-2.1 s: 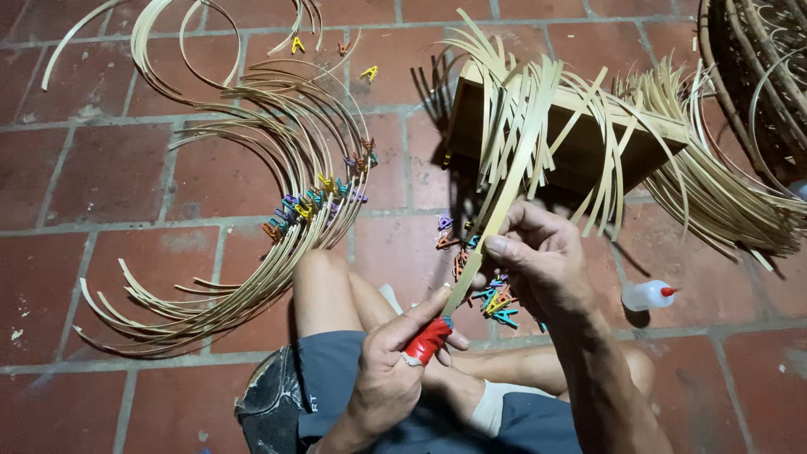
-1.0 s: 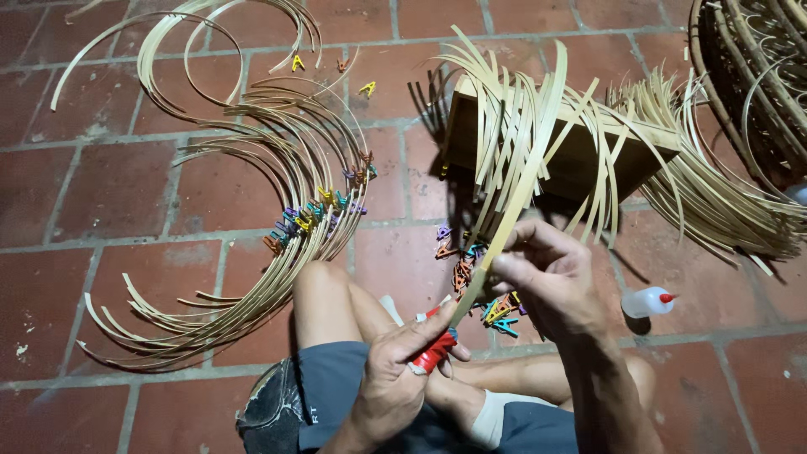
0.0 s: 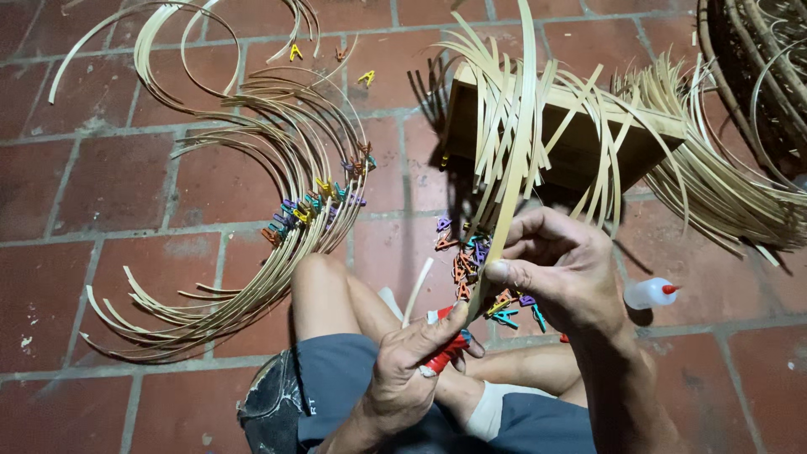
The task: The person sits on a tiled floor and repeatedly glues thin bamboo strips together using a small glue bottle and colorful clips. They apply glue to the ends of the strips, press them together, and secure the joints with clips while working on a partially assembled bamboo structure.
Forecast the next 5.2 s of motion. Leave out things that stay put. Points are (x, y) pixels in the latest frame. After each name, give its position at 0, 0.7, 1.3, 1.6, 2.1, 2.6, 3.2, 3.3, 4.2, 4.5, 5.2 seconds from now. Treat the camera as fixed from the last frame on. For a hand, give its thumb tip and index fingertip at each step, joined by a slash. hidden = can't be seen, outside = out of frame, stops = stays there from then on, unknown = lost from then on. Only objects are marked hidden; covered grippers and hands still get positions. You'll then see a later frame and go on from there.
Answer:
small glue bottle with red nozzle: (649, 294) (649, 294) (649, 294) (653, 293) (634, 280) (592, 278) (613, 288) (615, 296) (663, 324) stops
pair of thin bamboo strips: (494, 256) (461, 292) (464, 300) (469, 298) (499, 312) (526, 318) (534, 321) (533, 321) (467, 318) (484, 325) (522, 340)
teal plastic clip: hidden hidden (558, 298) (558, 298) (558, 298) (558, 298) (558, 298) (558, 298) (558, 298) (558, 298) (558, 361)
left hand: (438, 352)/(464, 305) (467, 356)/(462, 310) (472, 350)/(466, 308) (478, 351)/(470, 309) (508, 363)/(492, 315) (530, 373)/(521, 319) (538, 374)/(530, 318) (536, 375)/(529, 321) (475, 383)/(465, 329) (490, 387)/(483, 339) (515, 394)/(519, 352)
right hand: (495, 268)/(497, 242) (466, 322)/(459, 295) (662, 318)/(694, 317) (643, 306)/(677, 294) (630, 330)/(667, 290) (610, 375)/(612, 307) (636, 374)/(618, 308) (631, 375)/(616, 307) (658, 344)/(685, 339) (589, 328)/(583, 311) (592, 381)/(573, 351)

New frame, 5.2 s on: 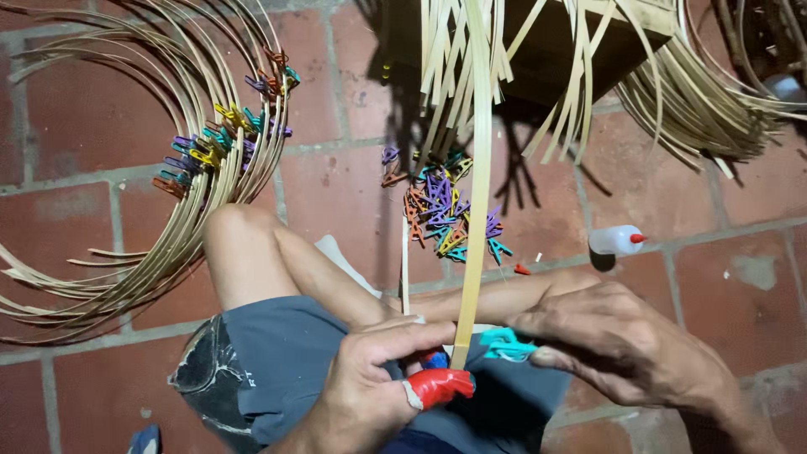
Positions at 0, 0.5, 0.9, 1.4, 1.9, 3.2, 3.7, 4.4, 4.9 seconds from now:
pair of thin bamboo strips: (467, 318) (469, 327) (396, 292) (400, 297) (411, 318) (462, 278) (69, 275) (78, 165) (192, 192)
teal plastic clip: (507, 346) (486, 363) (441, 338) (437, 321) (443, 345) (427, 427) (219, 344) (104, 193) (190, 201)
teal plastic clip: (498, 250) (498, 250) (498, 250) (523, 253) hidden hidden (67, 339) (81, 187) (175, 198)
left hand: (455, 385)/(463, 331) (448, 393)/(464, 345) (364, 397)/(373, 335) (401, 363)/(400, 312) (426, 364)/(432, 315) (398, 404)/(409, 382) (181, 340)/(194, 321) (119, 209)/(114, 206) (187, 225)/(193, 218)
right hand: (541, 357)/(524, 323) (517, 378)/(496, 345) (530, 234)/(528, 240) (515, 268)/(531, 252) (533, 317)/(534, 304) (335, 387)/(337, 333) (582, 175)/(582, 139) (486, 273)/(487, 268) (471, 269)/(469, 270)

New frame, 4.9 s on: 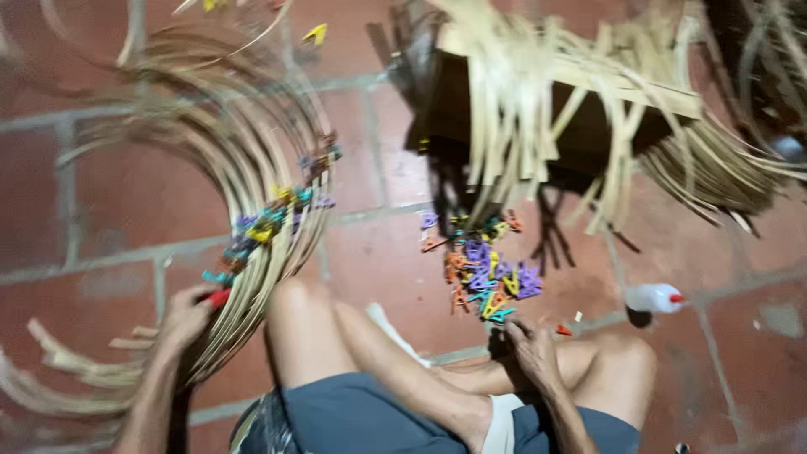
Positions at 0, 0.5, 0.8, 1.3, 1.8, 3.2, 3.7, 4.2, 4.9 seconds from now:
pair of thin bamboo strips: hidden hidden (504, 134) (515, 157) (477, 293) (500, 361) (523, 371) (506, 400) (490, 379)
teal plastic clip: (227, 279) (223, 288) (218, 297) stops
teal plastic clip: (212, 277) (208, 287) (204, 294) stops
left hand: (217, 298)/(221, 290) (233, 284)/(225, 268) (445, 246)/(437, 229) (459, 261)/(462, 252) (374, 167)/(392, 150) (456, 440)/(472, 394) (485, 453)/(493, 402) outside/(498, 390) (509, 442)/(482, 373)
right hand: (509, 325)/(504, 325) (524, 156)/(530, 150) (501, 145)/(506, 151) (509, 175)/(507, 172) (459, 328)/(451, 320) (526, 349)/(513, 342) (521, 408)/(516, 362) (516, 430)/(490, 366) (632, 308)/(668, 288)

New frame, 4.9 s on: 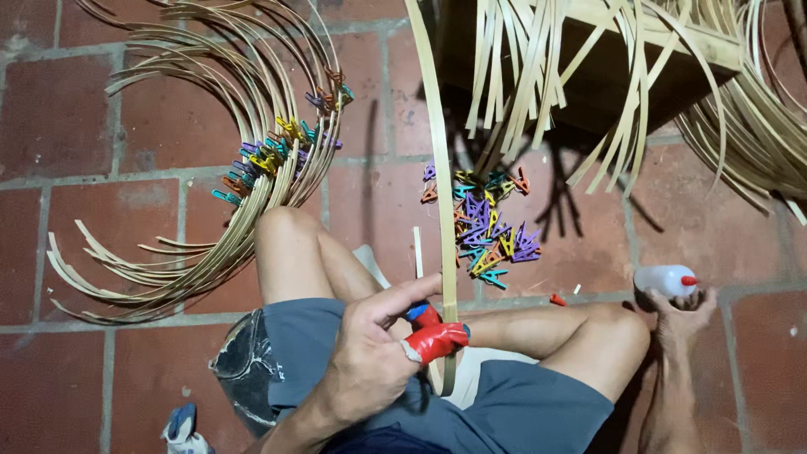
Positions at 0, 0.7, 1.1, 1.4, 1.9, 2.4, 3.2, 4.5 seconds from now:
small glue bottle with red nozzle: (663, 281) (632, 343) (565, 348) (567, 351) (592, 329) (664, 293) stops
pair of thin bamboo strips: (449, 288) (471, 307) (486, 313) (485, 315) (486, 316) (431, 312) (459, 329) (393, 328)
purple plastic clip: (526, 251) (526, 251) (526, 251) (526, 251) (526, 251) (526, 251) (528, 275) (470, 347)
left hand: (452, 341)/(446, 285) (471, 361)/(469, 301) (480, 366)/(478, 307) (480, 367)/(479, 305) (482, 369)/(481, 309) (433, 363)/(431, 310) (456, 378)/(456, 333) (393, 402)/(402, 334)
right hand: (653, 293)/(700, 280) (604, 365)/(656, 306) (570, 376)/(579, 306) (582, 392)/(583, 309) (601, 358)/(621, 286) (650, 293)/(688, 289) (526, 290)/(527, 274) (507, 278)/(511, 283)

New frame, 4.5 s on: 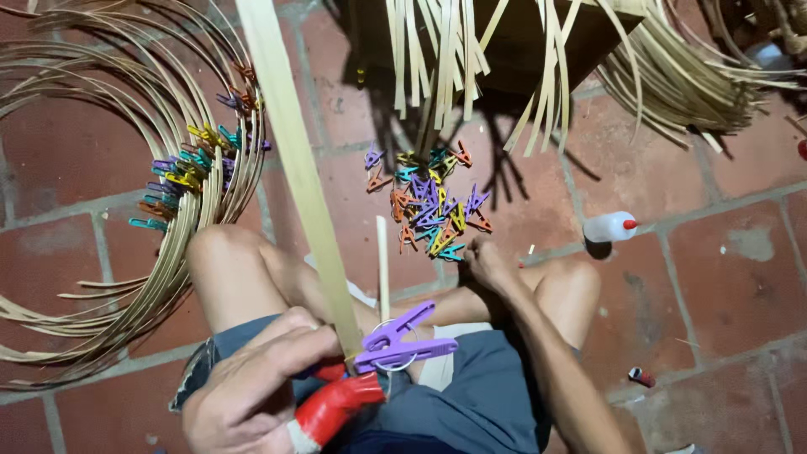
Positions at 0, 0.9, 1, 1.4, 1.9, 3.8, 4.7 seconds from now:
pair of thin bamboo strips: (343, 322) (398, 353) (411, 228) (373, 260) (354, 374) (85, 147) (85, 147)
pair of thin bamboo strips: hidden hidden hidden hidden hidden (479, 18) (488, 48)
purple plastic clip: (401, 343) (397, 418) (393, 420) (378, 427) (361, 435) hidden hidden
teal plastic clip: (450, 252) (418, 331) (405, 338) (369, 355) (341, 369) (125, 222) (125, 222)
left hand: (349, 404)/(348, 329) (416, 389)/(398, 322) (415, 394)/(390, 316) (403, 406)/(370, 320) (383, 401)/(392, 339) unknown
right hand: (467, 241)/(472, 245) (459, 324)/(441, 287) (365, 379)/(345, 346) (333, 407)/(317, 380) (327, 326)/(306, 303) (477, 38)/(483, 38) (487, 81)/(487, 70)

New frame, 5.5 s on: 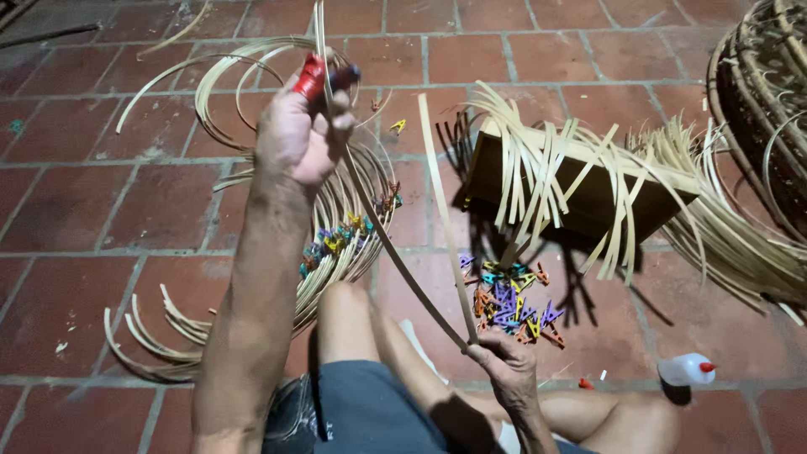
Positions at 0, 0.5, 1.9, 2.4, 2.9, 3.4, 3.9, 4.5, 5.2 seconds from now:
pair of thin bamboo strips: (410, 280) (372, 254) (475, 294) (484, 302) (485, 285) (488, 299) (496, 303) (473, 334) (467, 345)
left hand: (312, 67)/(326, 58) (333, 96)/(349, 65) (441, 348)/(450, 313) (446, 354)/(457, 312) (451, 353)/(463, 302) (458, 380)/(462, 334) (468, 384)/(470, 338) (468, 381)/(463, 331) (475, 381)/(470, 344)
right hand: (474, 351)/(471, 345) (480, 333)/(479, 328) (493, 272)/(493, 246) (480, 318)/(473, 299) (479, 296)/(474, 272) (486, 304)/(478, 265) (492, 314)/(481, 274) (476, 348)/(455, 301) (471, 391)/(488, 380)

